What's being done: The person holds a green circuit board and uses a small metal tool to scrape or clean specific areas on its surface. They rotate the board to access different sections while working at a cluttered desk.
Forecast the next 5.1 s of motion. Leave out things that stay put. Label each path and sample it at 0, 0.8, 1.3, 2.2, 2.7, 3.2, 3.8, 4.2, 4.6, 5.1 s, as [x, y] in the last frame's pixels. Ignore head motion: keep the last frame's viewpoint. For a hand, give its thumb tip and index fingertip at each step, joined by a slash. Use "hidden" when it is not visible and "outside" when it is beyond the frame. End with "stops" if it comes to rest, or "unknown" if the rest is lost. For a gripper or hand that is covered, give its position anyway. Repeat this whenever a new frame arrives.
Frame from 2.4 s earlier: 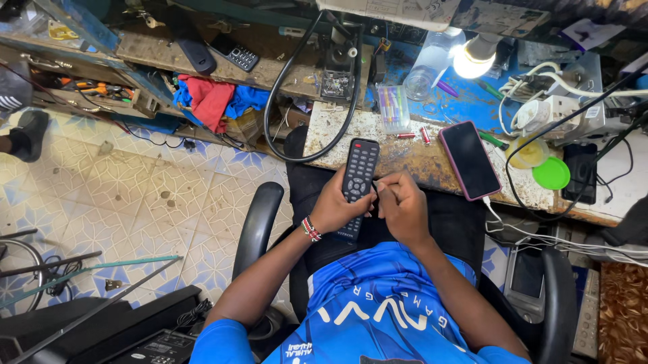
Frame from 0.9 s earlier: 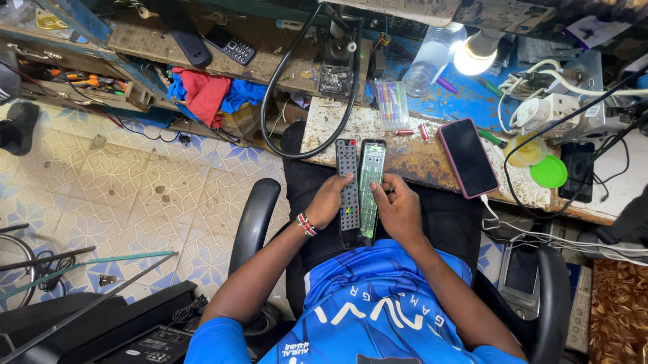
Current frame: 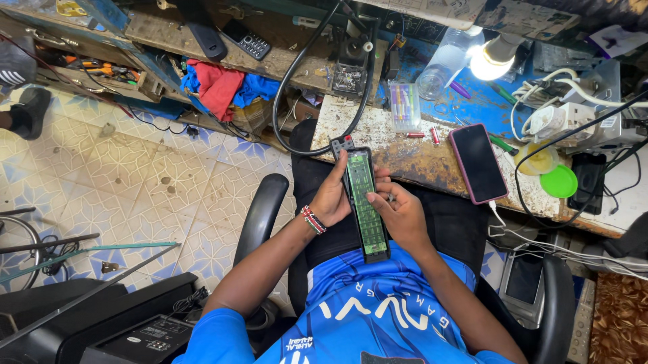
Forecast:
green circuit board: [366, 202] [401, 183] [399, 180] [401, 186] [406, 194] [479, 202] [489, 205] [418, 200] [394, 186] [394, 209]
remote front shell with buttons: [346, 177] [367, 211] [364, 212] [364, 209] [355, 198] [369, 201] [489, 116] [485, 124] stops
black remote back shell: [363, 204] [374, 204] [370, 210] [374, 201] [364, 185] [376, 187] [504, 113] [495, 116] stops
left hand: [344, 151]/[379, 165] [379, 175]/[404, 203] [382, 183]/[392, 211] [387, 181]/[393, 203] [376, 181]/[382, 186] [389, 177]/[383, 170] [513, 90]/[488, 110] [412, 184]/[420, 215] [371, 181]/[403, 212] [375, 210]/[410, 238]
right hand: [371, 191]/[369, 189] [416, 173]/[412, 180] [415, 173]/[413, 180] [420, 170]/[413, 180] [422, 174]/[411, 179] [493, 182]/[481, 193] [506, 186]/[492, 195] [431, 184]/[425, 195] [408, 177]/[402, 182] [420, 202]/[409, 201]

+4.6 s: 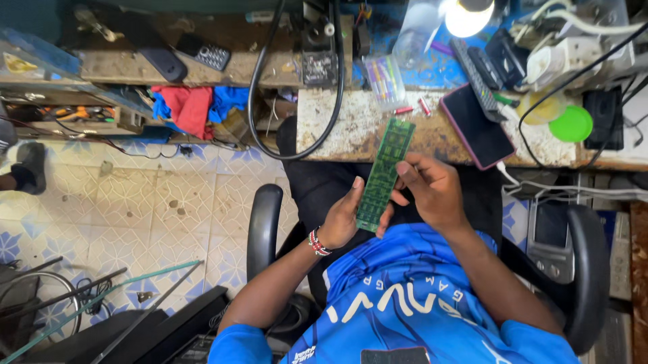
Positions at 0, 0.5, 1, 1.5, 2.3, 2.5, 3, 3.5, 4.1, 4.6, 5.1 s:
green circuit board: [385, 176] [389, 202] [392, 210] [378, 204] [379, 205] [379, 204] [378, 207] [377, 205] [379, 209] [417, 259] [447, 286]
left hand: [359, 175]/[401, 200] [368, 210]/[411, 230] [369, 201]/[387, 241] [370, 182]/[374, 173] [371, 184]/[374, 173] [372, 185]/[374, 175] [374, 185]/[376, 176] [372, 185]/[374, 175] [382, 193]/[381, 176] [400, 237]/[411, 216] [428, 265]/[452, 248]
right hand: [397, 164]/[393, 169] [415, 189]/[403, 189] [417, 199]/[407, 197] [387, 191]/[380, 190] [385, 193]/[378, 194] [384, 194]/[378, 195] [383, 194]/[380, 197] [383, 194]/[380, 196] [386, 197]/[382, 197] [424, 224]/[437, 249] [468, 267]/[462, 281]

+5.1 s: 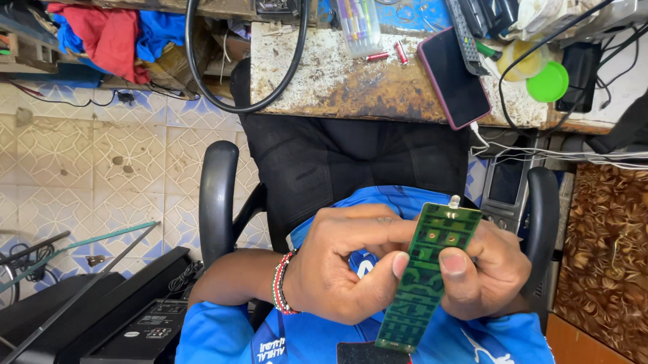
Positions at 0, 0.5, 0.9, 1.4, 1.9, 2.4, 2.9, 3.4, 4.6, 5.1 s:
green circuit board: [425, 275] [406, 271] [404, 269] [400, 272] [397, 270] [395, 268] [395, 269] [392, 266] [336, 82] [338, 85]
left hand: [408, 260]/[435, 233] [395, 254]/[416, 228] [391, 250]/[410, 230] [390, 254]/[408, 235] [387, 249]/[404, 230] [383, 250]/[406, 226] [383, 248]/[404, 226] [381, 246]/[405, 223] [326, 101]/[327, 77] [328, 119]/[329, 78]
right hand: [450, 252]/[438, 263] [427, 254]/[414, 257] [425, 252]/[421, 256] [423, 257]/[416, 261] [418, 253]/[414, 259] [417, 248]/[416, 260] [418, 248]/[418, 262] [418, 246]/[420, 259] [397, 73]/[391, 87] [390, 70]/[390, 92]

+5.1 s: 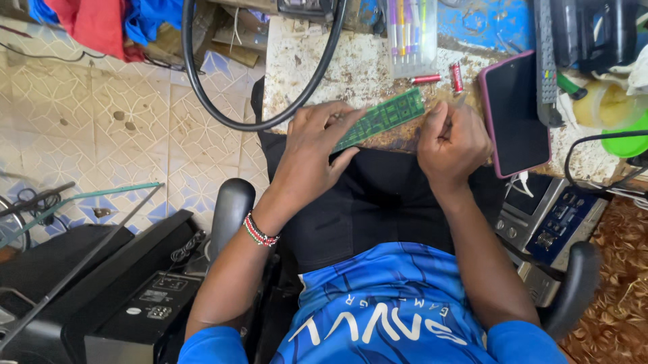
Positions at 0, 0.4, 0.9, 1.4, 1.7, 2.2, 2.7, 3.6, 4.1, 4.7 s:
green circuit board: [375, 119] [367, 140] [374, 140] [371, 122] [372, 121] [373, 118] [376, 124] [382, 149] stops
small metal tool: [452, 113] hidden hidden hidden [445, 113] [448, 112] [402, 106] [391, 121] [390, 126] [392, 138]
left hand: [355, 149]/[365, 107] [333, 175]/[300, 144] [368, 160]/[349, 128] [363, 147]/[350, 111] [358, 143]/[349, 112] [375, 138]/[363, 105] [374, 139]/[365, 112] [376, 153]/[376, 161] [380, 142]/[397, 162] [380, 146]/[393, 168]
right hand: [443, 102]/[437, 125] [451, 119]/[446, 137] [445, 137]/[432, 133] [434, 120]/[423, 115] [440, 117]/[463, 80] [445, 117]/[454, 96] [409, 114]/[411, 103] [398, 119]/[396, 119] [398, 123]/[395, 122] [398, 135]/[397, 132]

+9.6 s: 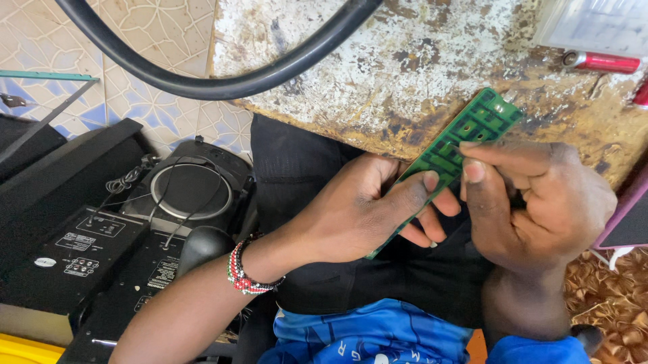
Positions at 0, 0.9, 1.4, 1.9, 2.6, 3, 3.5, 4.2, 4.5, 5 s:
small metal tool: [459, 150] [459, 150] [460, 149] [461, 150] [460, 150] [460, 149] [461, 150] [479, 156] [488, 162] [511, 160]
right hand: [475, 156]/[466, 143] [477, 155]/[467, 143] [476, 153]/[466, 140] [476, 156]/[470, 141] [478, 154]/[471, 142] [478, 155]/[471, 144] [477, 157]/[469, 144] [494, 166]/[482, 154] [500, 178]/[498, 162] [528, 171]/[523, 163]

